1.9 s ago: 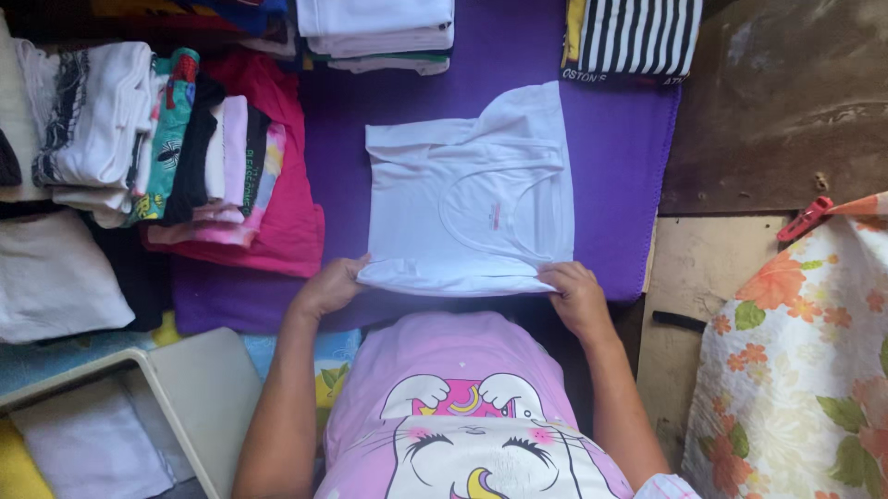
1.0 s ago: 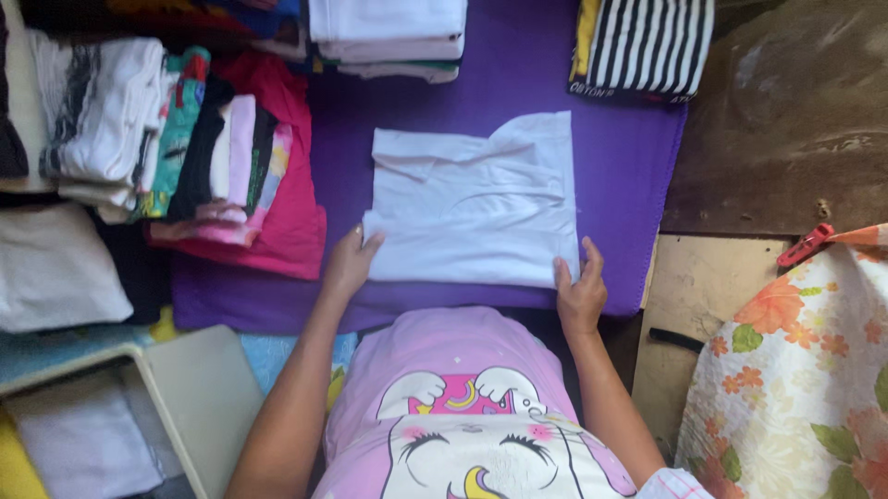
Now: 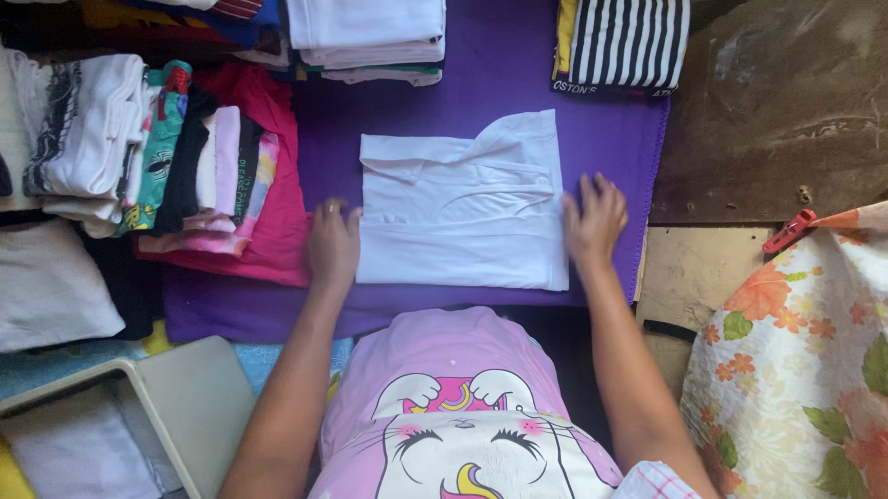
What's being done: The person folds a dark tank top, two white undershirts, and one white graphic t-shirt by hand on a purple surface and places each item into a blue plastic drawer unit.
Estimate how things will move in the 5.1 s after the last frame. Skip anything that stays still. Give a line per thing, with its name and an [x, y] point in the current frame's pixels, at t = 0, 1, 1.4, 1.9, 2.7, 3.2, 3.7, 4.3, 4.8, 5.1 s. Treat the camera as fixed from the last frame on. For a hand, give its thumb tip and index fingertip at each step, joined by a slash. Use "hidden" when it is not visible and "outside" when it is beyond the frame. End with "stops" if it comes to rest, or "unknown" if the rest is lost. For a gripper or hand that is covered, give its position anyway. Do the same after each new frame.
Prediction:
plain white undershirt: [462, 208] [466, 191] [468, 190] [476, 240] [472, 231] [486, 229] [486, 233] [491, 228] [481, 235] [472, 236]
left hand: [359, 213]/[342, 204] [376, 121]/[357, 117] [383, 123]/[364, 110] [367, 238]/[376, 229] [381, 186]/[369, 187] [396, 188]/[379, 179] [444, 237]/[423, 196] [377, 235]/[366, 234] [378, 248]/[367, 241] [452, 226]/[447, 191]
right hand: [559, 200]/[583, 175] [489, 206]/[495, 160] [544, 125]/[575, 99] [574, 246]/[564, 230] [545, 196]/[556, 167] [577, 185]/[595, 176] [520, 217]/[556, 180] [567, 263]/[572, 250] [566, 260]/[569, 251] [475, 232]/[486, 196]

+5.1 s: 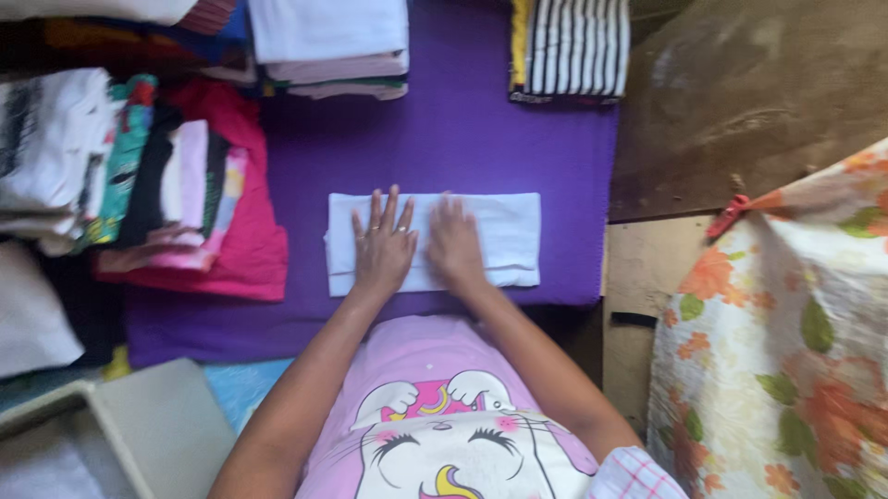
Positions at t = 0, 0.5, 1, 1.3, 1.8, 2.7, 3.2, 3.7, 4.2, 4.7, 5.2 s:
plain white undershirt: [433, 243] [446, 240] [426, 240] [379, 251] [361, 242] [380, 241] [317, 304] [73, 372] outside outside outside
left hand: [413, 234]/[406, 200] [395, 237]/[374, 200] [482, 269]/[467, 223] [364, 236]/[393, 223] [362, 241]/[346, 232] [376, 245]/[351, 241] [326, 277]/[302, 267] outside outside outside outside
right hand: [436, 240]/[444, 205] [516, 232]/[556, 203] [516, 237]/[516, 220] [426, 240]/[425, 216] [371, 268]/[362, 234] [368, 270]/[336, 217] [338, 273]/[307, 251] [131, 301]/[97, 275] outside outside outside

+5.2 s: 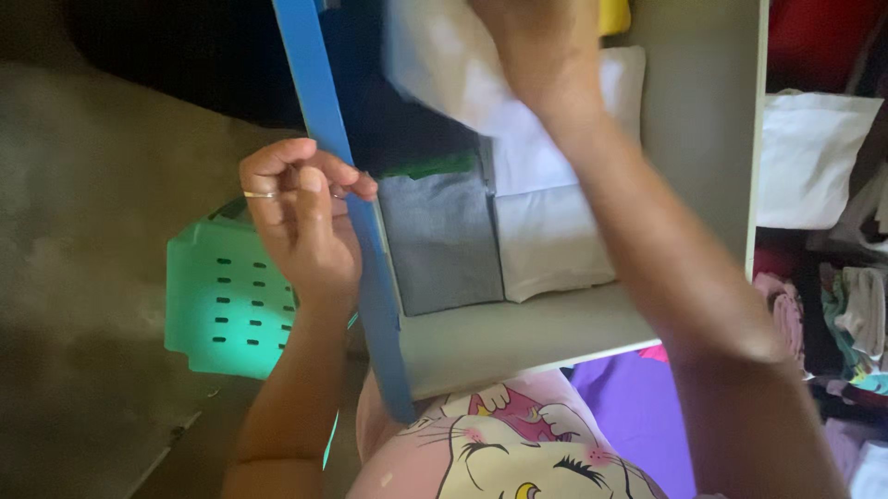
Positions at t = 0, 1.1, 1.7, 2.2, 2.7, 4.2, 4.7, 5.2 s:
plain white undershirt: [451, 58] [435, 206] outside outside outside hidden hidden hidden
left hand: [313, 171]/[301, 148] [393, 164]/[377, 113] unknown
right hand: [461, 14]/outside [583, 295]/[550, 267] outside outside outside outside unknown

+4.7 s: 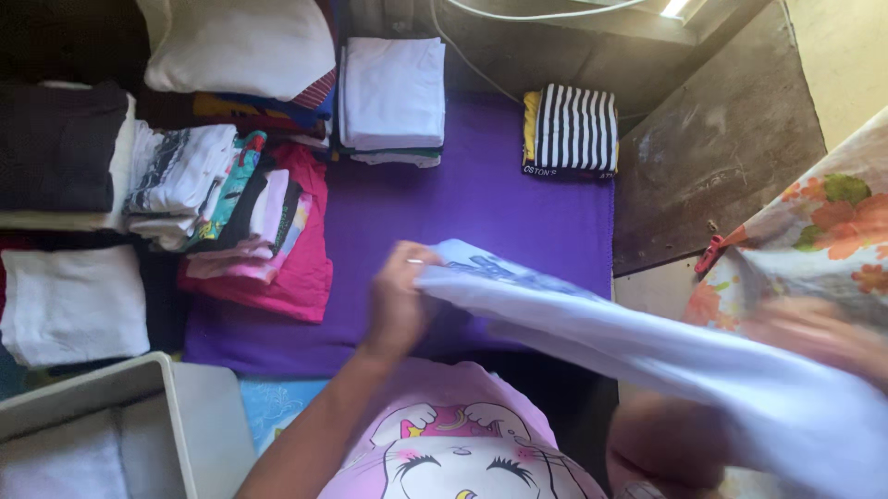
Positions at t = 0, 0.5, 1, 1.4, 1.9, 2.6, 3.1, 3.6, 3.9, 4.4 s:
white tank top with blue graphic print: [638, 340] [469, 274] [454, 235] [458, 240] [474, 249] [487, 268] [538, 226] [588, 256] [522, 268] [556, 269]
left hand: [435, 277]/[441, 263] [356, 204]/[354, 200] [355, 239]/[343, 225] [348, 283]/[335, 277] [371, 272]/[366, 248] [403, 185]/[393, 190] [443, 147]/[438, 133] [396, 136]/[396, 131] [407, 121]/[410, 130] [433, 116]/[437, 86]
right hand: [673, 336]/[681, 266] [664, 217]/[651, 189] [565, 243]/[579, 247] [557, 288]/[571, 291] [453, 330]/[455, 320] [471, 368]/[458, 369] [628, 341]/[644, 334] [746, 401]/[769, 383] [666, 293]/[673, 310] [705, 346]/[731, 328]

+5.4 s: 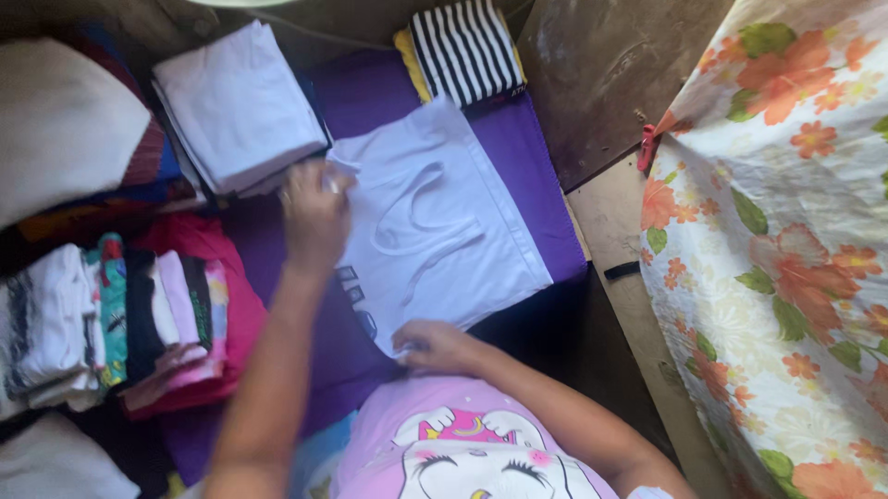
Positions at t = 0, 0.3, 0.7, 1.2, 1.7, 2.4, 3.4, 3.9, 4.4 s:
white tank top with blue graphic print: [430, 229] [421, 226] [415, 228] [408, 197] [406, 196] [401, 213] [386, 227] [373, 230] [388, 231]
left hand: [340, 197]/[345, 186] [343, 294]/[331, 285] [354, 316]/[335, 299] [340, 282]/[342, 281] [342, 288]/[337, 282] [351, 310]/[339, 297] [284, 228]/[274, 226] [331, 255]/[303, 232] [295, 206]/[279, 212]
right hand: [408, 357]/[403, 344] [516, 266]/[528, 256] [514, 257]/[518, 251] [497, 197]/[508, 186] [492, 205]/[506, 203] [477, 242]/[489, 211] [413, 219]/[408, 213] [362, 265]/[357, 219] [422, 152]/[439, 141]

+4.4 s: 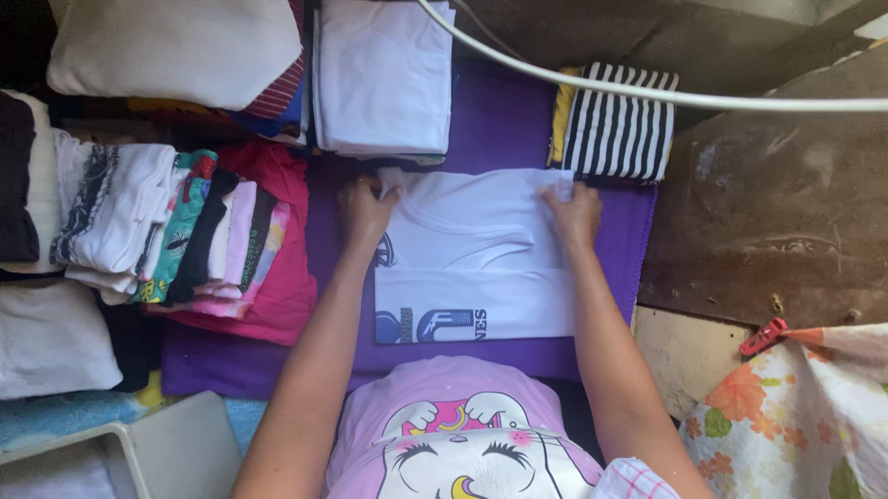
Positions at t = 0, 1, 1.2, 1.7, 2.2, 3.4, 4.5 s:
white tank top with blue graphic print: [475, 256] [494, 287] [499, 292] [506, 291] [493, 299] [506, 299] [513, 297]
left hand: [395, 190]/[374, 187] [383, 319]/[397, 303] [389, 331]/[407, 314] [471, 297]/[467, 259] [402, 297]/[393, 274] [467, 301]/[467, 266] [439, 291]/[397, 263]
right hand: [546, 192]/[568, 187] [602, 300]/[586, 280] [606, 306]/[591, 290] [459, 304]/[477, 262] [574, 292]/[588, 268] [469, 304]/[485, 262] [550, 272]/[589, 251]

